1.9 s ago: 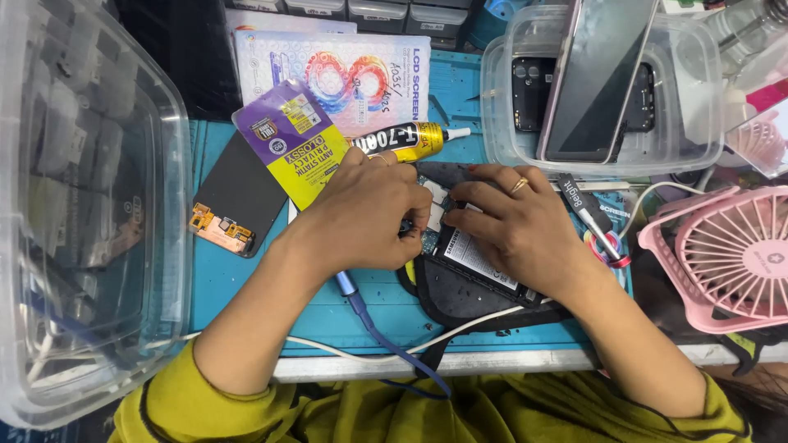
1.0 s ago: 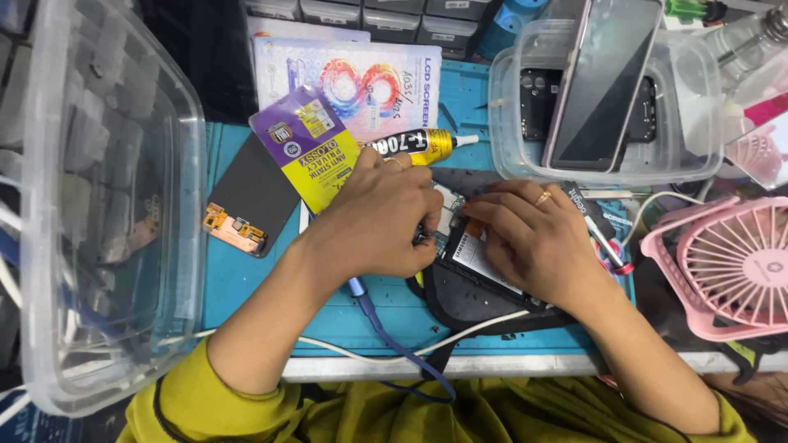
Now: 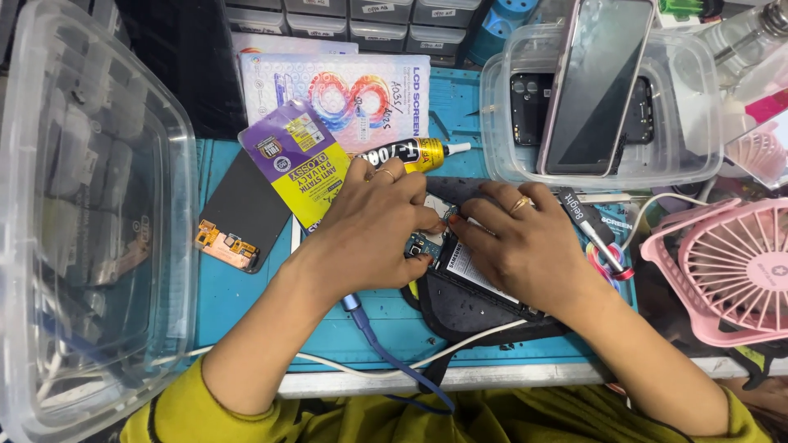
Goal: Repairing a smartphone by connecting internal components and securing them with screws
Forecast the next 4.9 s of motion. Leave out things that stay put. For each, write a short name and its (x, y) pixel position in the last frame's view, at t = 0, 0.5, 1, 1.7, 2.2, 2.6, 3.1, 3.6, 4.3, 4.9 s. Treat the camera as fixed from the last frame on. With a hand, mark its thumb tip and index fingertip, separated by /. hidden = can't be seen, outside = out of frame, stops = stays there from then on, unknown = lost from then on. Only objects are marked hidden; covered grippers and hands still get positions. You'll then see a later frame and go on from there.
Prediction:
opened Samsung smartphone with exposed battery and circuit board: (468, 260) (470, 259) (468, 258) (470, 261) (466, 252) (477, 240) (503, 189) (518, 212) (514, 211) (520, 221)
left hand: (432, 263)/(432, 230) (433, 264)/(434, 230) (432, 263)/(436, 229) (433, 267)/(439, 231) (428, 269)/(442, 217) (464, 237)/(452, 156) (476, 199)/(477, 200) (486, 215)/(496, 197) (476, 220)/(484, 205) (493, 233)/(498, 213)
right hand: (464, 237)/(456, 224) (479, 218)/(457, 225) (462, 228)/(458, 227) (472, 237)/(455, 223) (458, 294)/(468, 203) (468, 296)/(488, 178) (466, 236)/(550, 149) (522, 205)/(537, 183) (530, 213)/(529, 191) (537, 216)/(536, 201)

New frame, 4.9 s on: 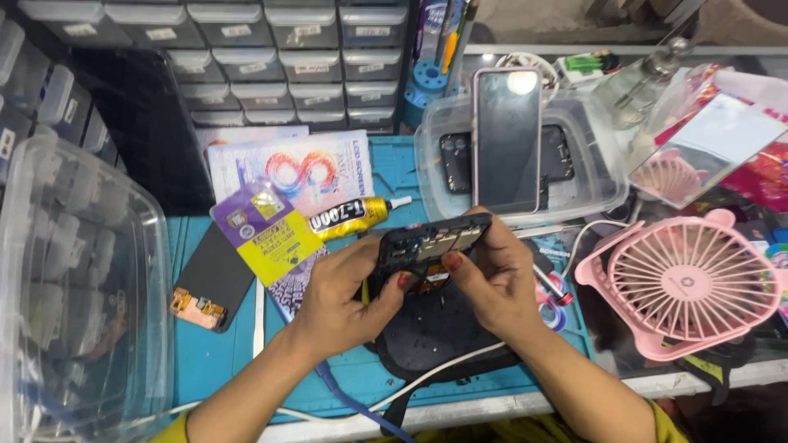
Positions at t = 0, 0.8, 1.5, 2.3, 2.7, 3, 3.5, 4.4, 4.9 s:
opened Samsung smartphone with exposed battery and circuit board: (427, 260) (421, 252) (417, 256) (419, 260) (411, 255) (408, 255) (410, 257) (419, 259) (381, 233)
left hand: (404, 272)/(407, 255) (394, 263)/(400, 255) (398, 264)/(397, 248) (403, 266)/(400, 250) (400, 257)/(392, 241) (399, 256)/(389, 241) (399, 263)/(391, 244) (405, 267)/(400, 250) (388, 231)/(376, 214)
right hand: (443, 254)/(441, 241) (440, 248)/(434, 232) (431, 253)/(430, 237) (432, 256)/(428, 247) (434, 259)/(425, 241) (439, 255)/(426, 235) (438, 254)/(426, 234) (441, 255)/(431, 245) (414, 264)/(431, 224)

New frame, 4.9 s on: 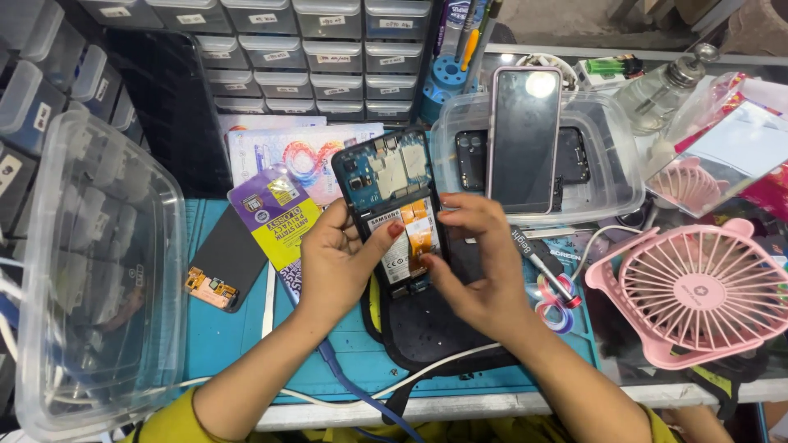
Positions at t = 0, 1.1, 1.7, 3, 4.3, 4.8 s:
opened Samsung smartphone with exposed battery and circuit board: (396, 221) (365, 228) (354, 232) (408, 268) (357, 234) (358, 235)
left hand: (403, 220)/(392, 204) (367, 214)/(398, 184) (332, 213)/(394, 178) (432, 293)/(448, 280) (352, 208)/(395, 188) (355, 211)/(395, 190)
right hand: (427, 255)/(447, 215) (420, 283)/(397, 229) (424, 296)/(395, 237) (442, 252)/(451, 247) (413, 281)/(408, 273) (410, 284)/(410, 276)

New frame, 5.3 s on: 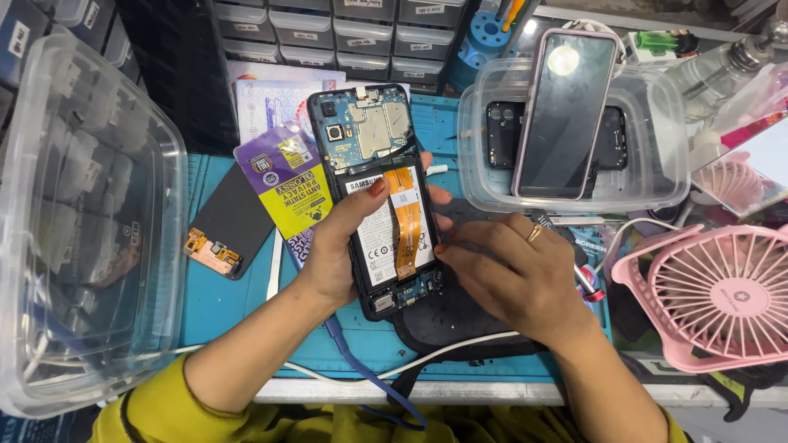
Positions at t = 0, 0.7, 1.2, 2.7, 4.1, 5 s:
opened Samsung smartphone with exposed battery and circuit board: (379, 207) (390, 213) (390, 213) (361, 200) (371, 211) (385, 219)
left hand: (381, 187)/(428, 159) (390, 194)/(441, 169) (388, 193)/(440, 171) (344, 177)/(402, 137) (353, 175)/(418, 158) (365, 176)/(429, 174)
right hand: (451, 255)/(447, 253) (450, 286)/(448, 276) (450, 283)/(444, 286) (444, 278)/(442, 258) (444, 283)/(437, 271) (448, 277)/(453, 275)

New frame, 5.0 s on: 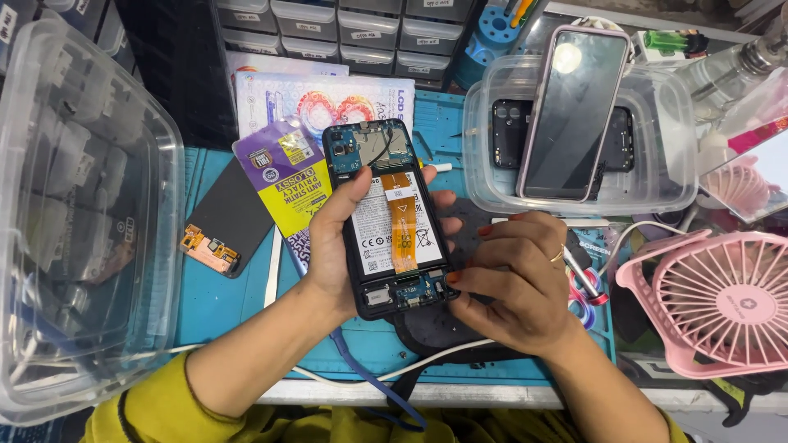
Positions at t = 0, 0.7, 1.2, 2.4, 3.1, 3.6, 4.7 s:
opened Samsung smartphone with exposed battery and circuit board: (388, 219) (388, 219) (389, 215) (374, 216) (373, 212) (371, 217) (378, 216)
left hand: (368, 175)/(433, 174) (369, 175)/(437, 172) (373, 181)/(444, 169) (383, 232)/(437, 158) (372, 211)/(435, 152) (375, 232)/(436, 154) (379, 224)/(444, 162)
right hand: (452, 281)/(458, 279) (454, 293)/(445, 283) (465, 282)/(445, 293) (461, 271)/(460, 275) (459, 263)/(459, 277) (447, 281)/(447, 279) (448, 291)/(449, 289)

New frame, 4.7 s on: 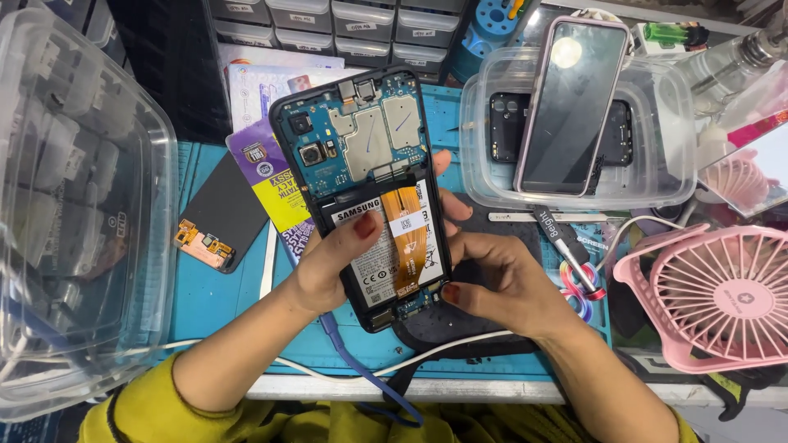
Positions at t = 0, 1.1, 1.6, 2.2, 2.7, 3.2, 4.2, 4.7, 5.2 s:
opened Samsung smartphone with exposed battery and circuit board: (373, 213) (401, 233) (431, 263) (436, 266) (437, 263) (444, 272) (447, 276) (424, 252) (444, 246)
left hand: (372, 221)/(440, 157) (403, 249)/(448, 179) (410, 273)/(451, 205) (439, 282)/(470, 221) (443, 288)/(472, 241) (449, 296)/(476, 264) (447, 306)/(471, 301) (443, 293)/(487, 233) (465, 294)/(414, 173)
right hand: (444, 289)/(446, 287) (458, 258)/(477, 236) (478, 250)/(496, 222) (544, 290)/(550, 196) (488, 244)/(492, 247) (486, 246)/(518, 237) (483, 257)/(488, 251) (500, 239)/(493, 177) (481, 263)/(470, 226)

